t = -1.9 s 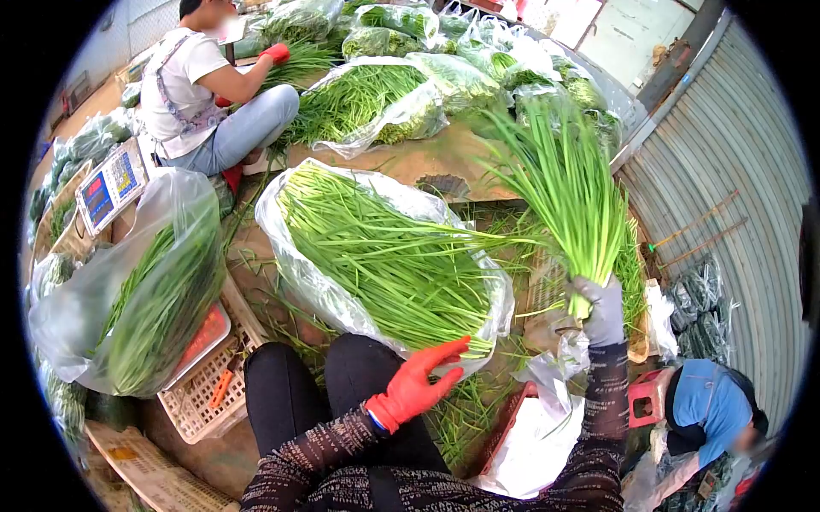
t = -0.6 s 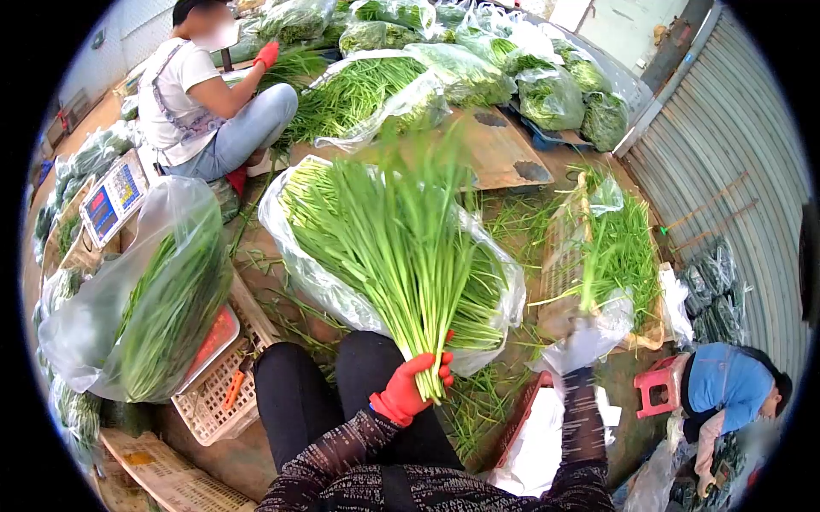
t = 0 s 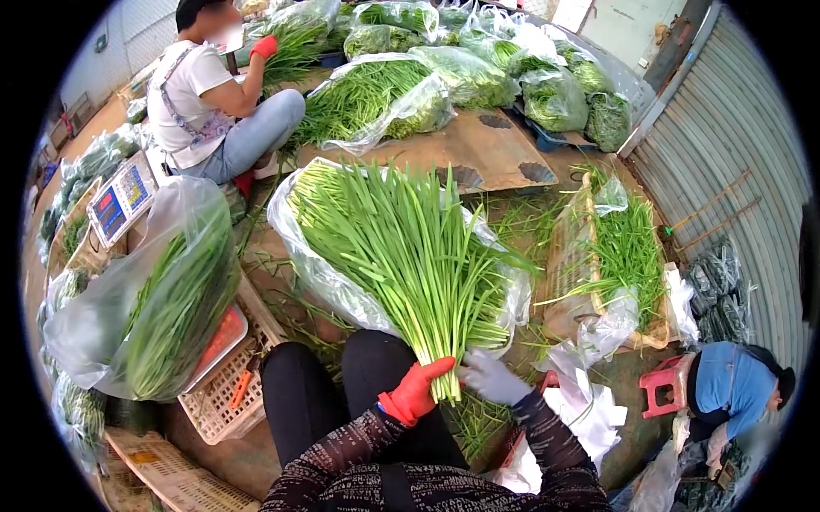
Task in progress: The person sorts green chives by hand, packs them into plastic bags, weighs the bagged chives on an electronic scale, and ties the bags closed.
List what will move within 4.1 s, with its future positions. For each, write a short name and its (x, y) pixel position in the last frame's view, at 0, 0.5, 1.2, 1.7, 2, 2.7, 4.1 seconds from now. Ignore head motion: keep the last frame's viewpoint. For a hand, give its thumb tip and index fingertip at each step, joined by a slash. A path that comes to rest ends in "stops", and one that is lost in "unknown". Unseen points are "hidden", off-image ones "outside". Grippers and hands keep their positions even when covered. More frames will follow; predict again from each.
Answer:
bunch of green chives: (420, 275) (443, 286) (440, 286) (442, 290) (441, 289) (447, 291) hidden
clear plastic bag of chives: (156, 297) (156, 297) (156, 297) (156, 297) (156, 297) (156, 297) (144, 323)
left hand: (448, 363)/(458, 350) (457, 374)/(466, 358) (463, 383)/(465, 373) (469, 388)/(467, 371) (468, 387)/(467, 371) (468, 390)/(452, 350) (84, 360)/(77, 334)
right hand: (458, 377)/(459, 355) (478, 341)/(479, 332) (481, 337)/(490, 320) (457, 357)/(458, 341) (482, 412)/(484, 410) (450, 380)/(460, 351) (185, 266)/(170, 257)

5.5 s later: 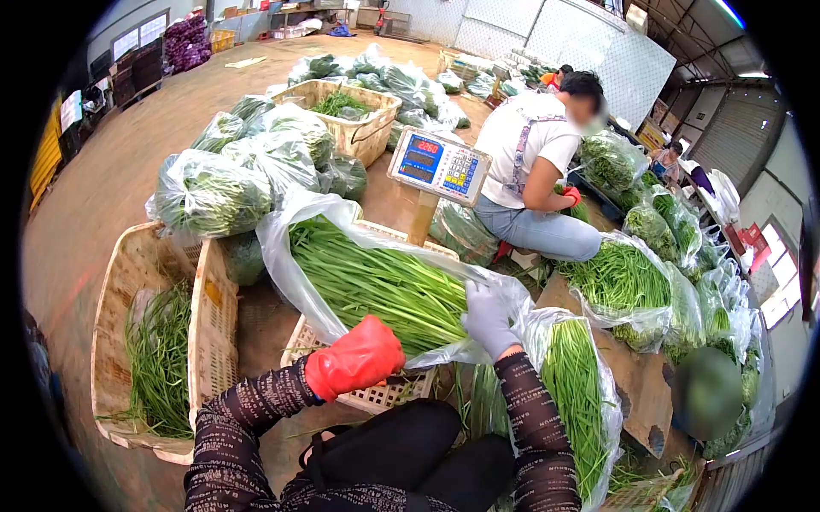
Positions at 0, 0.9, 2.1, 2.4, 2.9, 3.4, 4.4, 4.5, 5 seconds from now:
clear plastic bag of chives: (384, 288) (380, 284) (403, 300) (385, 294) (393, 294) (389, 311) (390, 317) (389, 319) (364, 319)
left hand: (392, 368)/(387, 363) (442, 318)/(439, 283) (325, 273)/(275, 224) (321, 247)/(329, 257) (296, 79)/(305, 88) (403, 285)/(410, 249) (398, 309)/(405, 302) (373, 300)/(383, 294) (406, 323)/(441, 299)
right hand: (466, 309)/(468, 289) (479, 273)/(469, 273) (501, 406)/(521, 388) (427, 352)/(429, 336) (590, 213)/(579, 218) (469, 302)/(432, 301) (445, 334)/(432, 322) (446, 343)/(440, 340) (455, 328)/(442, 324)

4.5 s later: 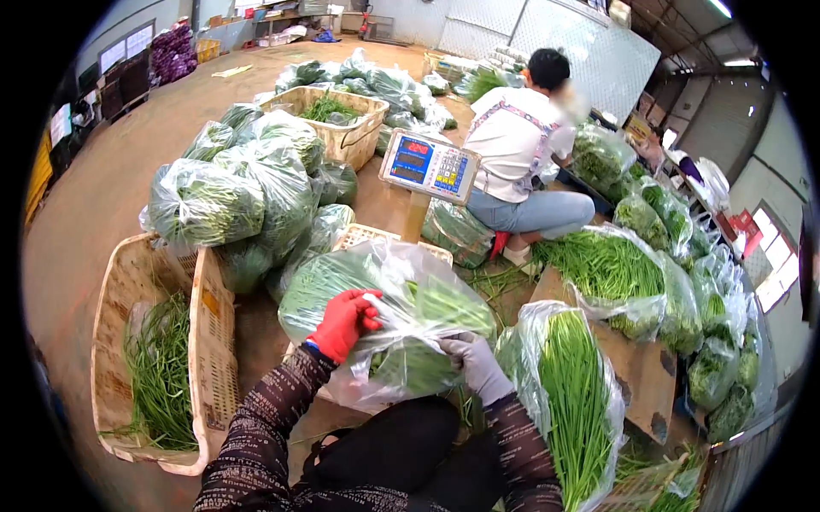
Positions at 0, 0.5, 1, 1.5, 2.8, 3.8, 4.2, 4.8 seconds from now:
clear plastic bag of chives: (388, 317) (364, 318) (378, 323) (419, 330) (420, 336) (399, 319) (410, 329) (396, 367)
left hand: (372, 300)/(382, 294) (408, 318)/(439, 295) (367, 263)/(383, 260) (366, 254)/(375, 254) (400, 347)/(436, 310) (399, 294)/(393, 288) (393, 303)/(395, 266) (411, 366)/(419, 354)
right hand: (445, 339)/(440, 336) (454, 324)/(441, 320) (450, 334)/(449, 322) (437, 340)/(430, 330) (418, 350)/(419, 315) (405, 353)/(408, 340) (496, 414)/(498, 402) (485, 421)/(484, 411)

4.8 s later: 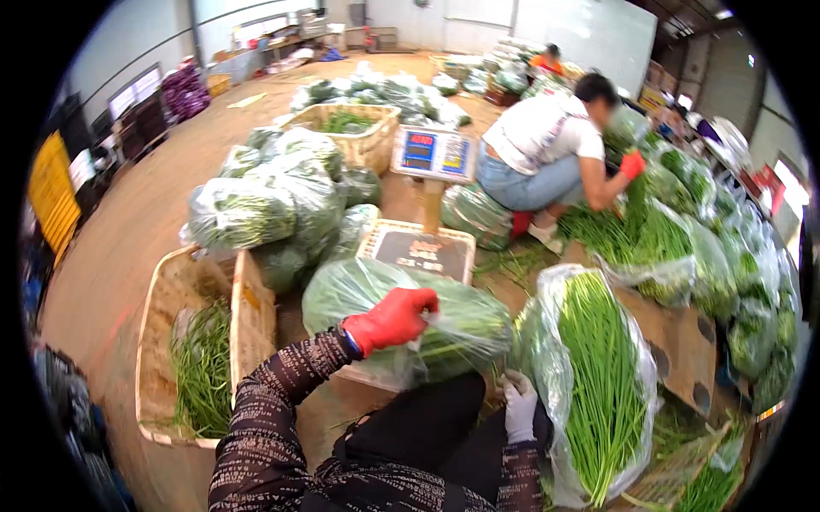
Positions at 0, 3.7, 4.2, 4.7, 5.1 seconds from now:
clear plastic bag of chives: (407, 320) (302, 161) hidden hidden hidden
right hand: (506, 382)/(506, 374) (372, 403)/(375, 399) (415, 362)/(416, 365) (482, 442)/(483, 431) outside

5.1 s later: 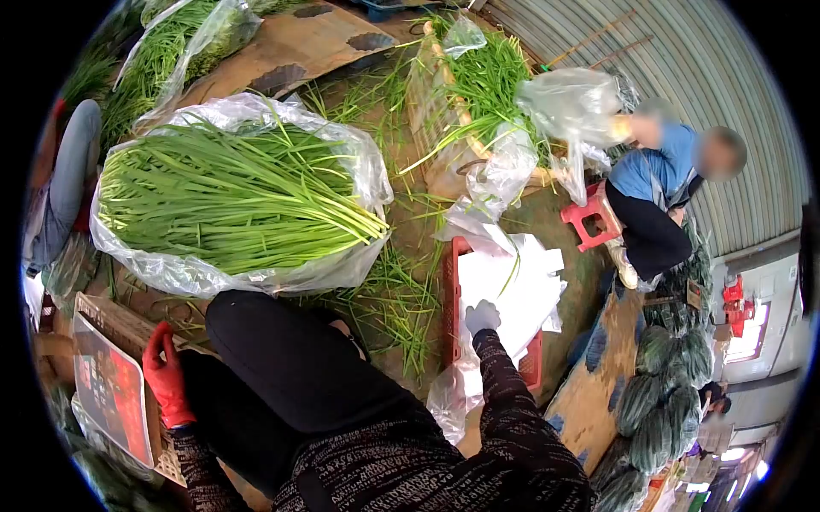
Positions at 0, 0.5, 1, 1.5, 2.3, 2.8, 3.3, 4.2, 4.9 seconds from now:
crumpled clear plastic bag: (454, 397) (454, 397) (445, 355) (416, 301) stops
flat translucent plastic bag with holes: hidden hidden hidden hidden (501, 301) (508, 307) (522, 323) (415, 389) (250, 369)
left hand: (165, 337)/(163, 325) (174, 349)/(172, 333) (347, 386)/(350, 350) (332, 382)/(337, 353) (222, 337)/(225, 319) (202, 340)/(205, 317) (274, 359)/(288, 336) (426, 397)/(421, 392) (137, 444)/(130, 424)
right hand: (470, 305)/(479, 305) (482, 333)/(483, 331) (445, 358)/(446, 351) (494, 341)/(503, 337) (463, 337)/(479, 330) (547, 320)/(545, 317) (572, 297)/(561, 290) (431, 409)/(402, 372) (515, 324)/(519, 303)

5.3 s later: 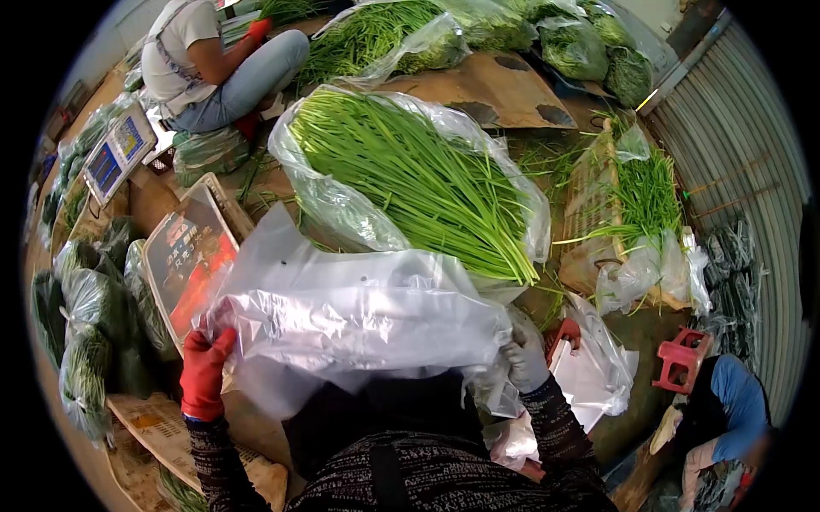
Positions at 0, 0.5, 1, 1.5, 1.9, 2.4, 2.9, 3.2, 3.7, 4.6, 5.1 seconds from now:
flat translucent plastic bag with holes: (352, 317) (379, 357) (334, 353) (317, 343) (318, 344) (304, 353) (297, 339) (310, 326) (278, 339) (296, 293) (281, 261)
left hand: (229, 335)/(228, 317) (220, 322)/(222, 329) (213, 329)/(217, 335) (207, 343)/(194, 338) (225, 349)/(208, 327) (181, 346)/(181, 337) (320, 359)/(305, 340) (336, 336)/(336, 331) (262, 309)/(269, 309) (169, 337)/(193, 333) (171, 324)/(163, 309)
right hand: (501, 336)/(493, 328) (567, 356)/(561, 354) (602, 405)/(632, 398) (419, 335)/(423, 338) (391, 340)/(404, 325) (386, 367)/(374, 349) (345, 333)/(342, 327) (359, 349)/(349, 333) (322, 316)/(318, 320) (406, 210)/(412, 215) (430, 162)/(429, 160)

